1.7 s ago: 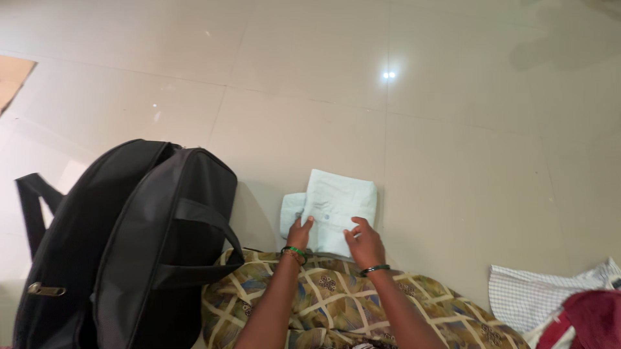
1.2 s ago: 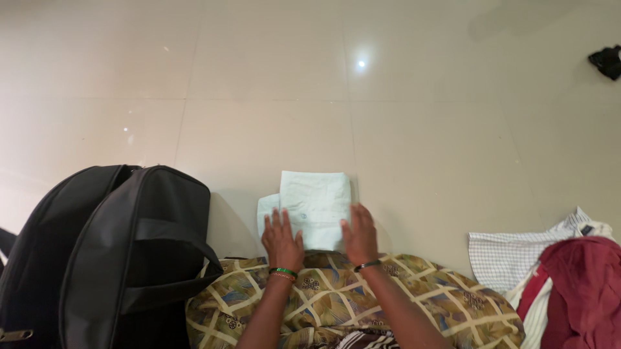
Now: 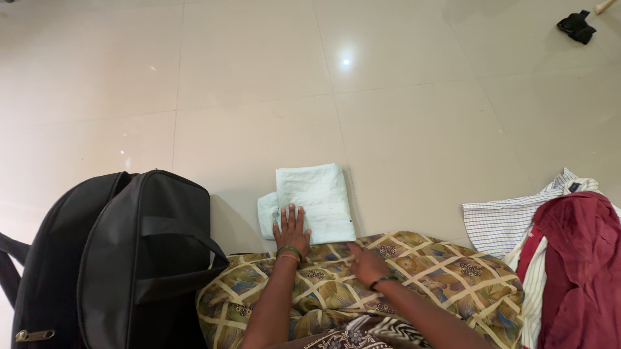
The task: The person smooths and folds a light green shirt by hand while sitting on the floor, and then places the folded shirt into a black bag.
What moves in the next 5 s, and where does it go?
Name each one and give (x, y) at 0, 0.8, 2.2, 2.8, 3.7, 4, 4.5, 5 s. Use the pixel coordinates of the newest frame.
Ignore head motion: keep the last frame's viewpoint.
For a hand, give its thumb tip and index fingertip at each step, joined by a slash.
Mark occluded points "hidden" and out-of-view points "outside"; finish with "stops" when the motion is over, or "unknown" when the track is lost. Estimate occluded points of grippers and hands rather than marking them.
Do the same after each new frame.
light green shirt: (310, 206) (310, 206) (336, 187) (335, 202) (335, 202) (335, 202) (335, 209) (343, 226)
left hand: (308, 231)/(300, 207) (309, 217)/(301, 196) (282, 209)/(297, 210) (308, 236)/(283, 224) (341, 316)/(341, 309) (328, 238)/(327, 235) (297, 192)/(298, 196) (303, 210)/(296, 210)
right hand: (358, 265)/(356, 246) (329, 189)/(339, 169) (342, 230)/(330, 221) (370, 267)/(373, 263) (363, 193)/(364, 184) (386, 198)/(382, 196) (360, 208)/(369, 200) (375, 208)/(378, 209)

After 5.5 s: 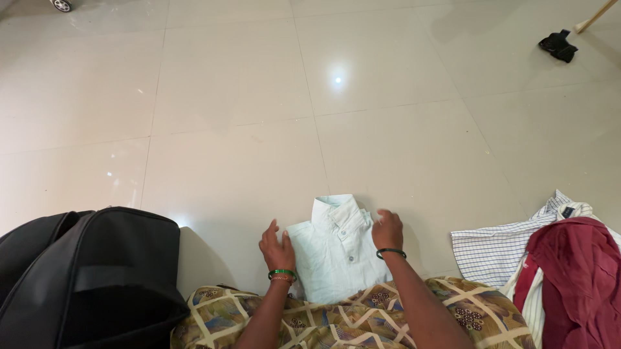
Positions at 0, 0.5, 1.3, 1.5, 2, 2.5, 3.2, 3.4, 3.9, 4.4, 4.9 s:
light green shirt: (335, 254) (339, 258) (346, 266) (345, 265) (340, 263) (339, 262) stops
left hand: (285, 235)/(273, 224) (323, 251)/(314, 232) (341, 223)/(344, 223) (348, 219)/(349, 219) (348, 214)/(352, 213) (342, 218)/(348, 221) (344, 201)/(343, 198) (343, 203)/(345, 198) (330, 206)/(328, 206) (330, 202)/(323, 215) (318, 216)/(314, 218)
right hand: (377, 222)/(379, 213) (346, 214)/(356, 221) (361, 232)/(361, 226) (364, 227)/(365, 222) (356, 231)/(355, 232) (359, 230)/(359, 237) (363, 222)/(362, 215) (353, 219)/(356, 209) (355, 219)/(355, 208) (358, 216)/(354, 212) (353, 218)/(349, 206)

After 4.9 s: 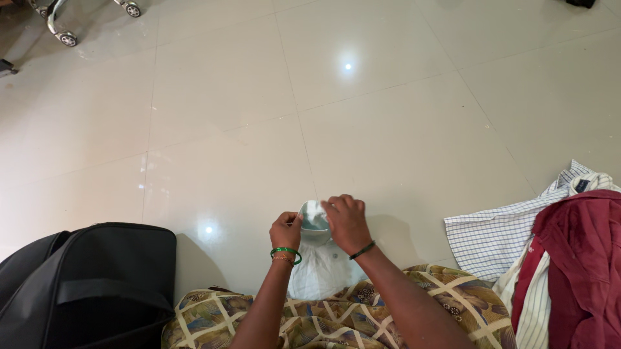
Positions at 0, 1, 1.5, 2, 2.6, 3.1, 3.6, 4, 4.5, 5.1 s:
left hand: (301, 215)/(299, 217) (301, 219)/(301, 226) (299, 222)/(302, 218) (306, 229)/(292, 229) (303, 235)/(305, 233) (295, 229)/(301, 223) (299, 231)/(299, 219) (311, 222)/(304, 217) (298, 214)/(291, 207) (286, 231)/(278, 226)
right hand: (329, 216)/(324, 204) (322, 218)/(318, 213) (327, 209)/(325, 208) (329, 207)/(328, 206) (330, 207)/(330, 206) (330, 207)/(330, 205) (331, 206)/(331, 205) (328, 210)/(328, 204) (341, 204)/(340, 197) (352, 212)/(350, 203)

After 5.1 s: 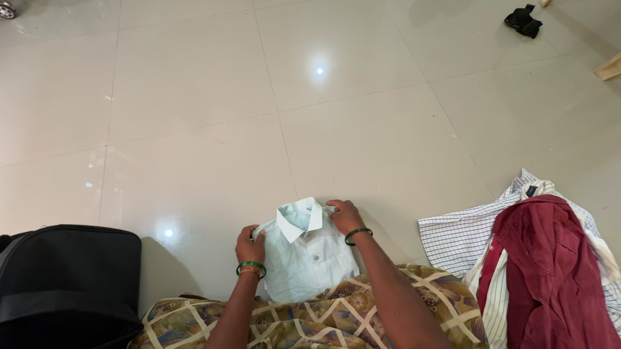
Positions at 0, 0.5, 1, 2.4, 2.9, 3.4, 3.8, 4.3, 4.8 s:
light green shirt: (306, 254) (309, 251) (308, 252) (304, 252) (308, 244) (309, 241) (308, 240) (309, 242) (304, 244)
left hand: (264, 233)/(256, 228) (267, 230)/(264, 230) (259, 233)/(256, 232) (326, 295)/(322, 265) (328, 285)/(322, 257) (329, 281)/(322, 254) (329, 284)/(323, 256) (330, 286)/(325, 257) (307, 271)/(307, 247)
right hand: (331, 215)/(329, 205) (333, 210)/(331, 203) (337, 203)/(336, 204) (344, 219)/(338, 209) (346, 227)/(341, 215) (344, 234)/(341, 226) (349, 231)/(348, 221) (341, 238)/(337, 233) (317, 245)/(335, 225)

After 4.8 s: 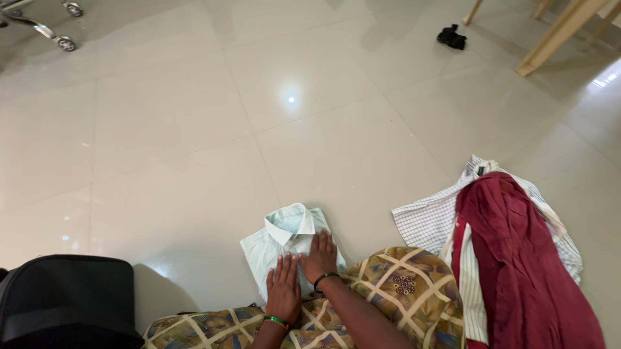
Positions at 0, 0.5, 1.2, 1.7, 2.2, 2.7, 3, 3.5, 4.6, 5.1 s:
light green shirt: (291, 252) (291, 252) (291, 252) (291, 252) (291, 252) (291, 252) (291, 252) (289, 252) (281, 248) (283, 263)
left hand: (295, 279)/(292, 256) (284, 258)/(272, 239) (304, 282)/(299, 258) (311, 289)/(306, 265) (304, 288)/(300, 264) (306, 301)/(305, 276) (294, 293)/(286, 267) (269, 277)/(250, 273) (278, 270)/(265, 249) (256, 278)/(243, 266)
right hand: (302, 255)/(317, 233) (295, 259)/(315, 235) (298, 259)/(312, 235) (306, 242)/(309, 222) (330, 227)/(338, 217) (337, 236)/(336, 227) (337, 239)/(340, 226) (319, 245)/(337, 235) (292, 261)/(285, 236) (312, 246)/(331, 226)

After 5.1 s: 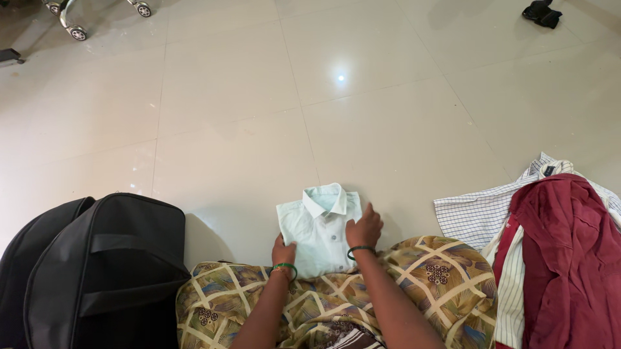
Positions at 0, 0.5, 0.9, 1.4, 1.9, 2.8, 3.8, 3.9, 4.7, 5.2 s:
light green shirt: (321, 233) (325, 232) (325, 233) (317, 223) (318, 223) (304, 235) (135, 296) (69, 334) outside (121, 288)
black duffel bag: (92, 272) (92, 272) (92, 272) (92, 272) (92, 272) (92, 272) (92, 272) (92, 272) outside outside
left hand: (295, 243)/(284, 231) (302, 245)/(299, 220) (305, 235)/(292, 233) (318, 237)/(310, 221) (325, 243)/(311, 221) (317, 236)/(302, 236) (142, 297)/(151, 286) (80, 338)/(97, 333) outside (121, 292)/(120, 291)
right hand: (351, 221)/(372, 204) (343, 222)/(337, 216) (349, 223)/(370, 217) (327, 231)/(330, 217) (331, 228)/(331, 225) (307, 267)/(304, 245) (336, 248)/(329, 242) (319, 249)/(314, 246) (109, 339)/(102, 329) (156, 336)/(144, 322)

